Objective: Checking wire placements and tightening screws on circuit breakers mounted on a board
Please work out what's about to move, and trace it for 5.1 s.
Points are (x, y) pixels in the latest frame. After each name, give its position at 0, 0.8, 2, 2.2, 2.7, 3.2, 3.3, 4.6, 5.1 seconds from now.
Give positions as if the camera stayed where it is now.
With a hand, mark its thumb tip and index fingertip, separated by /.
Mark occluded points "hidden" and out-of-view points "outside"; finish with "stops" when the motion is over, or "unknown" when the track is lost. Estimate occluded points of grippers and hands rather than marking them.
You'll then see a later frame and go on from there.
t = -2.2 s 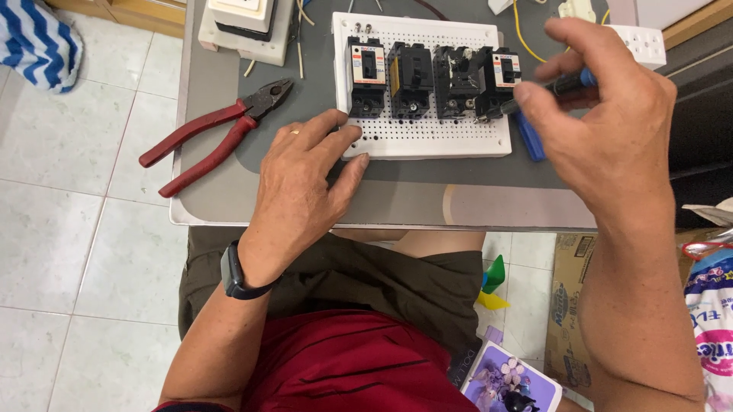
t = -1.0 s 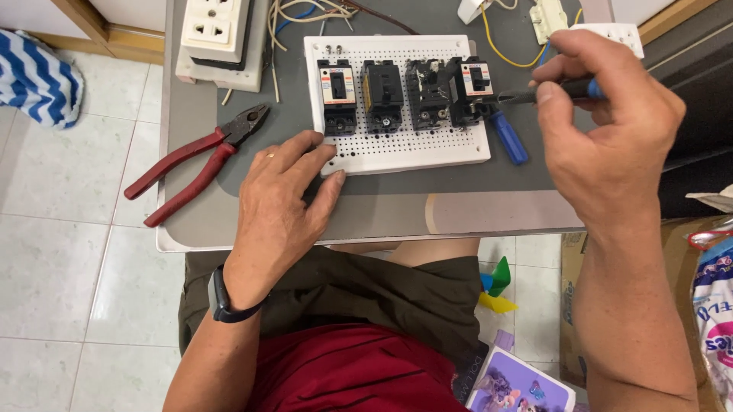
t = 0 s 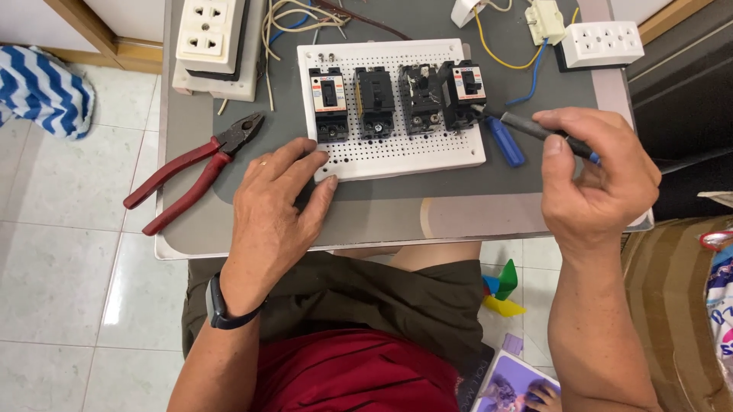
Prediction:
dark screwdriver with blue cap: (536, 129) (506, 137) (532, 134) (541, 146) (528, 126) (533, 101) (525, 87) (511, 48) (513, 36)
white perforated board with circuit breakers: (392, 110) (393, 111) (393, 110) (392, 111) (393, 111) (395, 110) (394, 110) (416, 82) (406, 85)
left hand: (331, 179)/(325, 154) (331, 179)/(325, 156) (332, 181)/(326, 156) (332, 181)/(326, 156) (331, 181)/(326, 157) (331, 182)/(326, 157) (332, 181)/(325, 158) (436, 134)/(453, 47) (432, 125)/(445, 36)
right hand: (559, 133)/(556, 127) (518, 135)/(511, 131) (555, 131)/(551, 120) (569, 137)/(565, 129) (546, 111)/(544, 102) (539, 76)/(533, 58) (526, 66)/(526, 46) (491, 47)/(485, 39) (475, 36)/(458, 19)

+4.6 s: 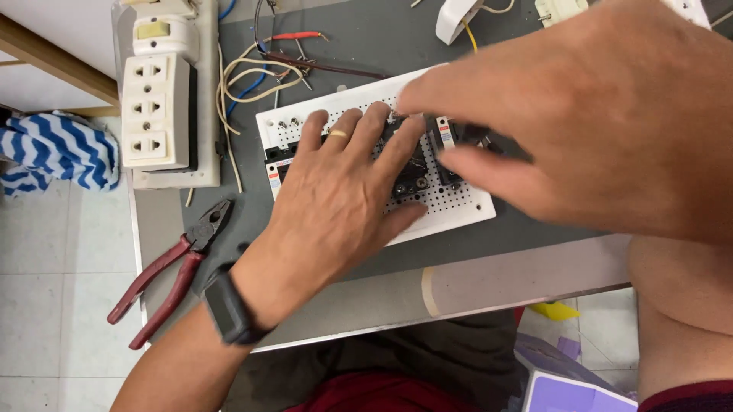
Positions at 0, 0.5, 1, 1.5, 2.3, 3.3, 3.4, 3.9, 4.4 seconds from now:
dark screwdriver with blue cap: (483, 134) (481, 123) (473, 119) (443, 175) (475, 135) (481, 150) (476, 154) (480, 147) (483, 141)
white perforated board with circuit breakers: (376, 164) (367, 164) (349, 171) (345, 177) stops
left hand: (415, 214)/(412, 122) (411, 199)/(402, 106) (391, 210)/(375, 103) (389, 211)/(381, 112) (395, 207)/(377, 121) (394, 207)/(377, 123) (395, 207)/(377, 123) (393, 208)/(377, 123) (388, 213)/(382, 121)
right hand: (455, 134)/(444, 125) (429, 125)/(402, 107) (431, 129)/(404, 116) (437, 156)/(406, 152) (415, 140)/(408, 125) (434, 169)/(419, 144) (436, 158)/(414, 141) (455, 191)/(406, 182) (448, 154)/(430, 130)

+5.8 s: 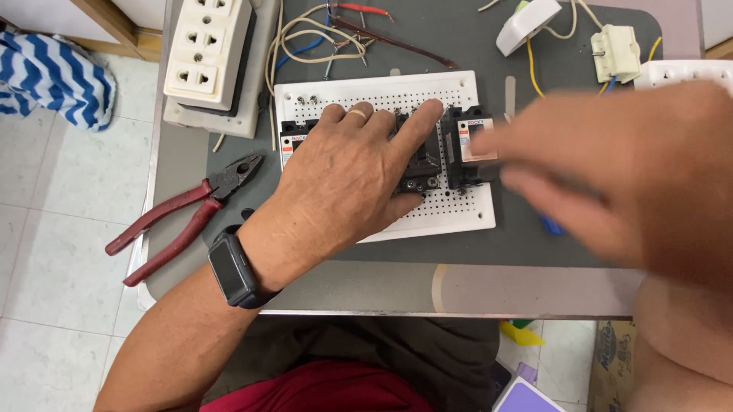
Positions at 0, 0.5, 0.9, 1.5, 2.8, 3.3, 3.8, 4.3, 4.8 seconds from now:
dark screwdriver with blue cap: (538, 174) (538, 168) (537, 162) (537, 155) (524, 172) (490, 172) (481, 143) (473, 116) (476, 120)
left hand: (414, 202)/(430, 106) (414, 204)/(434, 105) (415, 205)/(433, 105) (414, 205)/(437, 100) (414, 202)/(432, 107) (415, 201)/(433, 107) (417, 201)/(432, 107) (411, 197)/(421, 118) (416, 199)/(416, 123)
right hand: (512, 169)/(476, 143) (516, 198)/(467, 181) (510, 189)/(461, 169) (495, 165)/(478, 133) (500, 171)/(475, 147) (497, 172)/(453, 154) (457, 140)/(427, 148) (414, 154)/(405, 151) (409, 123)/(426, 130)

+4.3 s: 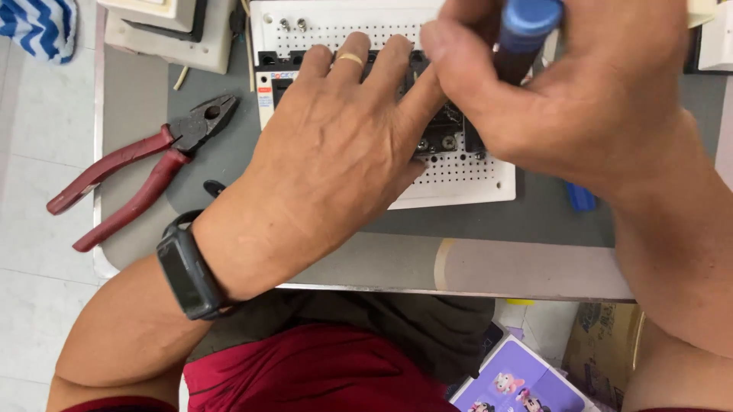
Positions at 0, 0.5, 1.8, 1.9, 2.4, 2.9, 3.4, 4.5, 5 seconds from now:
dark screwdriver with blue cap: (519, 48) (520, 56) (576, 120) (598, 113) (551, 106) (544, 135) (522, 131) (550, 140) (563, 137)
white perforated board with circuit breakers: (384, 103) (384, 111) (384, 124) (380, 135) (385, 180) (358, 157) (349, 148) (356, 157) (355, 156)
left hand: (417, 159)/(439, 54) (422, 162)/(431, 62) (430, 176)/(445, 66) (421, 178)/(441, 80) (384, 238)/(365, 186) (346, 209)/(306, 142) (332, 237)/(304, 175) (325, 242)/(304, 192) (326, 239)/(303, 191)
right hand: (430, 102)/(417, 97) (425, 58)/(448, 70) (582, 107)/(532, 16) (561, 96)/(537, 48) (559, 113)/(498, 63) (517, 134)/(460, 78) (511, 97)/(511, 71) (524, 112)/(524, 74) (557, 107)/(539, 48)

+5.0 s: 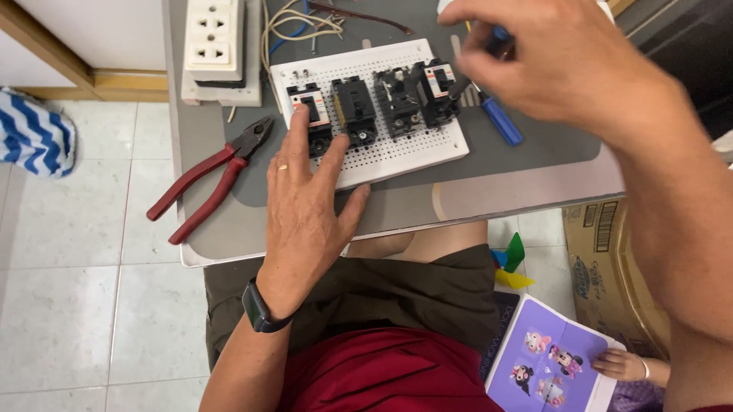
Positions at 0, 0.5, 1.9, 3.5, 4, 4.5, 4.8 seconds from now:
dark screwdriver with blue cap: (478, 66) (478, 73) hidden hidden hidden hidden (487, 42)
white perforated board with circuit breakers: (370, 117) (374, 108) (378, 114) (417, 75) (397, 97) (390, 100) (383, 101)
left hand: (360, 184)/(345, 142) (363, 178)/(348, 137) (368, 186)/(347, 148) (383, 190)/(382, 166) (359, 154)/(336, 110) (356, 153)/(335, 113) (351, 152)/(334, 109)
right hand: (469, 53)/(451, 27) (475, 78)/(445, 60) (453, 99)/(426, 83) (469, 75)/(475, 65) (457, 68)/(485, 64) (474, 60)/(464, 68) (461, 61)/(451, 46)

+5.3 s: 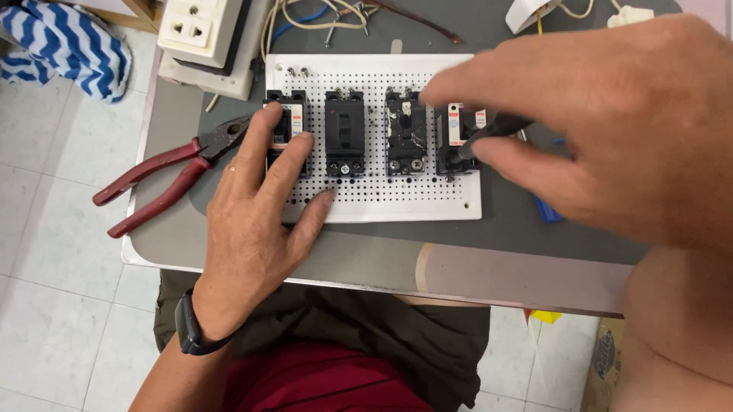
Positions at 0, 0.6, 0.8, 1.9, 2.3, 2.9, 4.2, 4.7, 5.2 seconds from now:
dark screwdriver with blue cap: (495, 130) (498, 125) (503, 135) hidden hidden hidden (506, 120) hidden hidden
left hand: (325, 189)/(305, 140) (326, 190)/(304, 140) (325, 191)/(303, 140) (346, 184)/(351, 158) (341, 192)/(347, 170) (320, 203)/(337, 174) (309, 169)/(292, 121) stops
right hand: (479, 134)/(443, 95) (470, 137)/(432, 82) (462, 134)/(444, 103) unknown

